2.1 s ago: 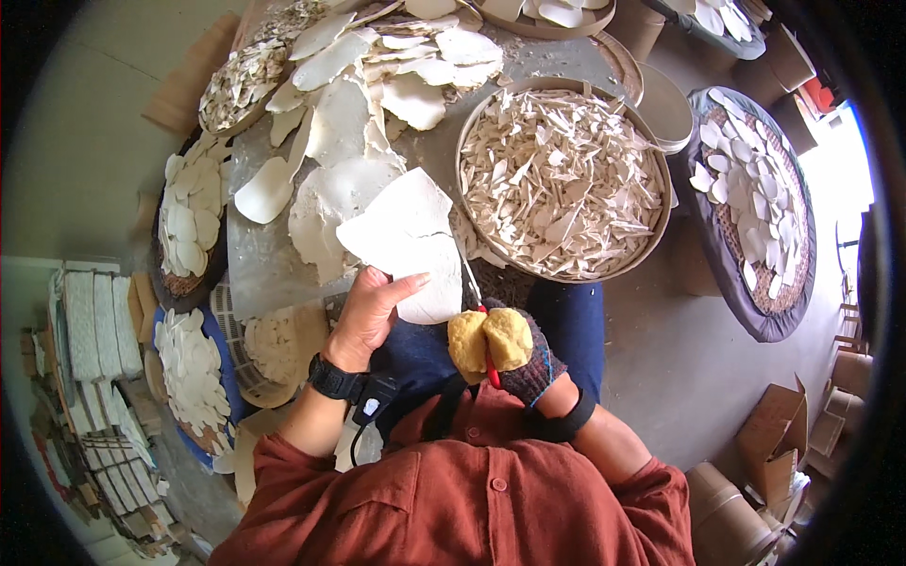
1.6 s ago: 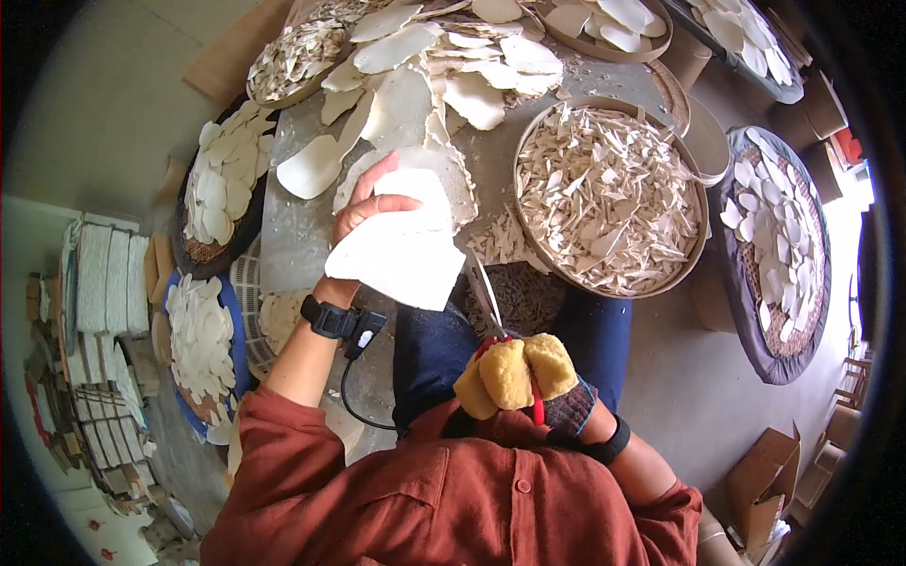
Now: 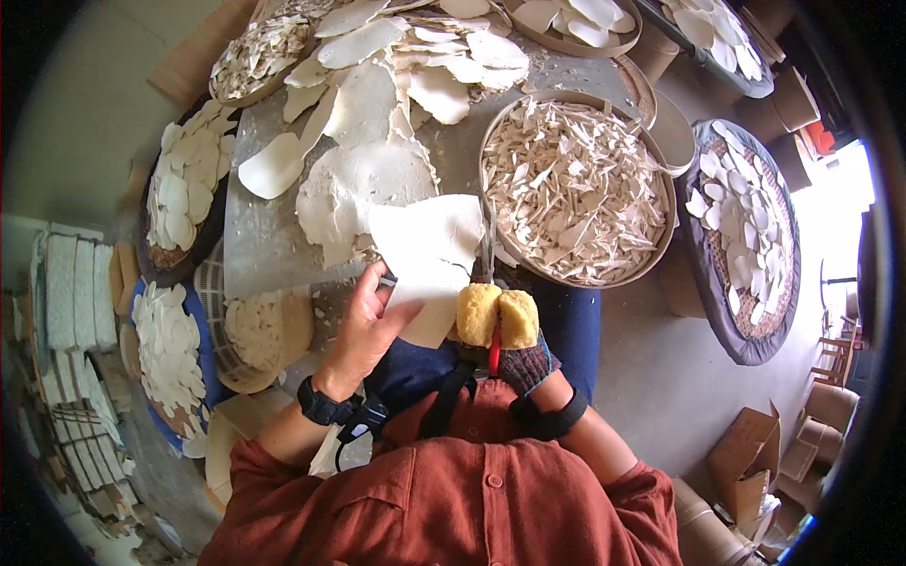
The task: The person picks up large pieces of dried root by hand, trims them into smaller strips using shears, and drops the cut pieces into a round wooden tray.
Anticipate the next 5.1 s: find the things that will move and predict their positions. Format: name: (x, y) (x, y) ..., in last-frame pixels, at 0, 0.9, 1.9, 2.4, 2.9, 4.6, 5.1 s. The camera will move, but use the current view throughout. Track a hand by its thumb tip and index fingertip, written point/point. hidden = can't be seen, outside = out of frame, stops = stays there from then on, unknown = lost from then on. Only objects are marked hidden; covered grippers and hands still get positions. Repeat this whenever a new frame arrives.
shears with yellow padded handles: (491, 290) (504, 286) (514, 379) (533, 378) (520, 376) (511, 349) (520, 388)
small white root scrap: hidden hidden hidden (499, 166) (502, 215) hidden hidden
left hand: (420, 303)/(408, 263) (400, 285)/(408, 251) (551, 225)/(543, 220) (493, 154)/(493, 136) (503, 222)/(501, 197) (241, 399)/(248, 377) unknown
right hand: (469, 324)/(463, 308) (480, 331)/(486, 306) (509, 382)/(500, 376) (527, 390)/(518, 383) (521, 382)/(511, 382) (530, 365)/(518, 351) (514, 397)/(502, 380)

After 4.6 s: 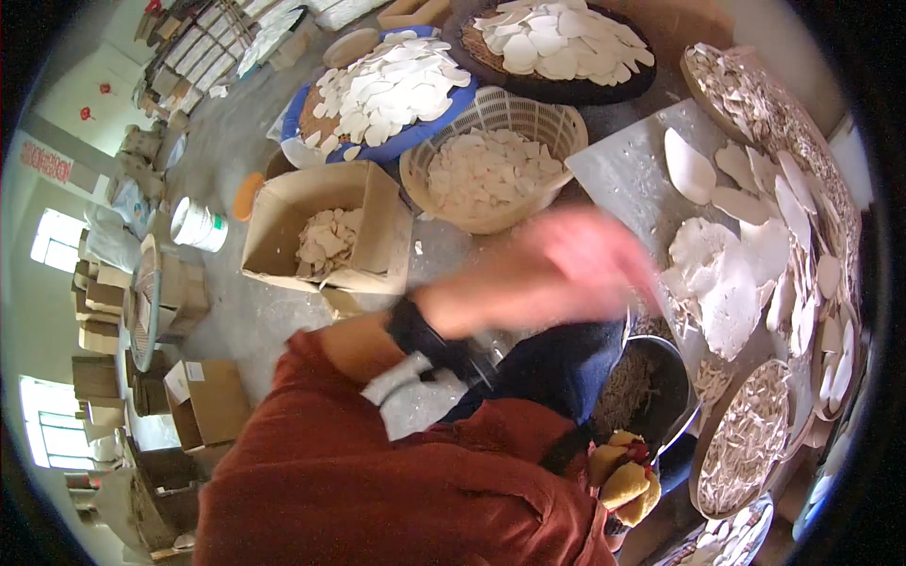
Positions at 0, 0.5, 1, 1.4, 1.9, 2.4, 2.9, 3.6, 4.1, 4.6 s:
shears with yellow padded handles: (637, 456) (627, 485) (615, 521) (611, 562) hidden hidden hidden hidden hidden hidden
stack of white root slices: hidden hidden hidden hidden hidden hidden (845, 254) (836, 256) (773, 257) (770, 265)
right hand: (633, 477)/(635, 461) (620, 486)/(624, 468) (589, 511)/(608, 500) (596, 552)/(604, 546) unknown

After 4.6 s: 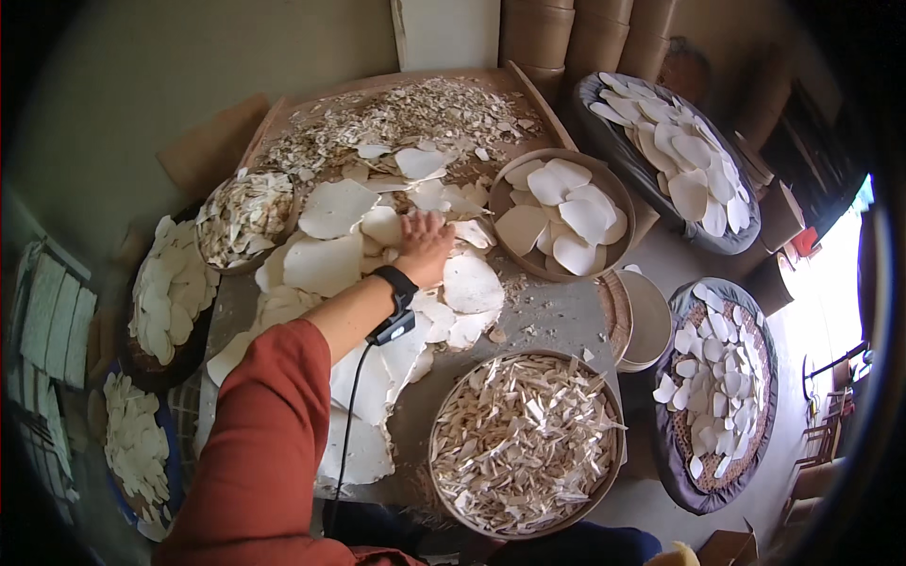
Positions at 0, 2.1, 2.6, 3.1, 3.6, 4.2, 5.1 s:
shears with yellow padded handles: hidden (454, 535) (438, 530) (436, 524) (438, 529) (447, 530) (448, 535)
round white root slice: hidden (353, 476) (390, 508) (387, 499) (392, 501) (396, 509) (398, 502)
left hand: (437, 256)/(452, 225) (339, 485)/(337, 465) (390, 518)/(374, 493) (392, 506)/(363, 474) (392, 507)/(377, 467) (394, 518)/(398, 472) (387, 504)/(384, 478)
right hand: (718, 555)/(677, 559) (473, 539)/(450, 532) (447, 538)/(430, 529) (422, 552)/(419, 535) (423, 557)/(421, 539) (452, 547)/(439, 532) (436, 561)/(430, 546)

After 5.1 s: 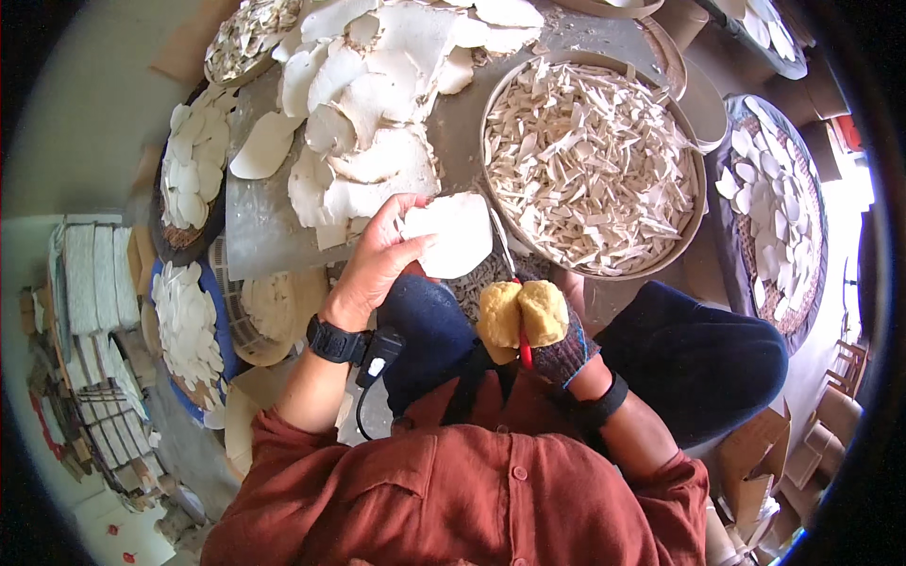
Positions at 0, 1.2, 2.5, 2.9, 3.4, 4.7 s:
shears with yellow padded handles: (515, 283) (495, 296) (500, 315) (521, 307) (484, 301) (498, 321)
round white root slice: (449, 235) (419, 223) (397, 212) (513, 177) (424, 246) hidden
left hand: (434, 236)/(429, 204) (417, 222)/(403, 188) (409, 221)/(434, 174) (515, 171)/(512, 125) (418, 248)/(411, 213) (440, 225)/(440, 217)
right hand: (501, 325)/(492, 305) (499, 314)/(472, 312) (500, 343)/(490, 332) (526, 331)/(509, 314) (484, 324)/(466, 305) (494, 358)/(492, 341)

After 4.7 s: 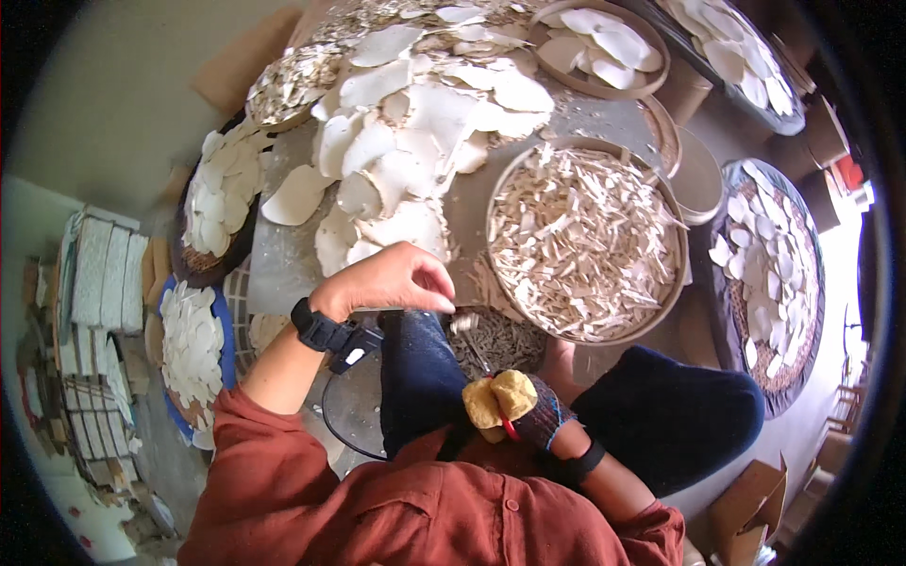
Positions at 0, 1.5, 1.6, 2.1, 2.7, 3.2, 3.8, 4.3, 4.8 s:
shears with yellow padded handles: (490, 378) (487, 340) (485, 335) (480, 343) (484, 337) (480, 342) (478, 333) (478, 342) (478, 345)
small brown-edged root slice: (360, 194) (404, 254) (422, 265) (430, 278) (443, 292) (432, 274) (441, 296) (431, 272) (446, 286)
left hand: (444, 290)/(444, 283) (400, 270)/(387, 243) (415, 278)/(396, 249) (429, 286)/(412, 255) (438, 290)/(438, 259) (427, 278)/(425, 255) (431, 288)/(435, 265) (427, 270)/(414, 250) (444, 281)/(444, 258)
right hand: (484, 411)/(483, 396) (474, 374)/(467, 356) (474, 371)/(463, 349) (467, 378)/(459, 357) (473, 368)/(462, 350) (464, 377)/(461, 355) (471, 373)/(466, 349) (462, 376)/(454, 355) (466, 369)/(460, 355)

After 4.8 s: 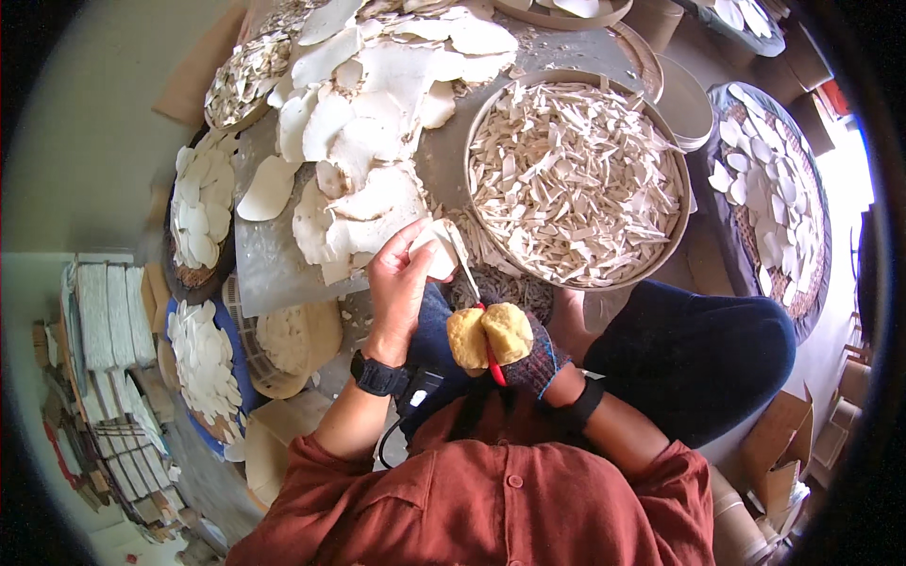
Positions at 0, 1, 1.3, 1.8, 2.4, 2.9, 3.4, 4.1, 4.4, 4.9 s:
shears with yellow padded handles: (481, 307) (471, 322) (479, 324) (494, 315) (486, 313) (496, 300) (477, 305) (471, 278) (472, 282) (499, 297)
small round root chip: (331, 178) (331, 178) (329, 180) (222, 117) hidden hidden hidden hidden hidden hidden
oval white root slice: (361, 147) (361, 147) (361, 147) (361, 147) (359, 155) (407, 222) (432, 243) (416, 239) (412, 229) (448, 241)
left hand: (432, 246)/(429, 221) (260, 253)/(249, 233) (330, 183)/(315, 177) (249, 128)/(258, 115) (352, 161)/(345, 159) (400, 253)/(382, 221) (416, 251)/(412, 222) (412, 236)/(414, 216) (418, 232)/(403, 208) (443, 240)/(444, 212)
right hand: (472, 335)/(464, 321) (476, 347)/(463, 335) (482, 344)/(468, 330) (502, 339)/(488, 320) (491, 343)/(484, 322) (490, 330)/(479, 309) (493, 320)/(466, 313) (465, 320)/(454, 300) (462, 333)/(452, 300) (498, 328)/(484, 313)

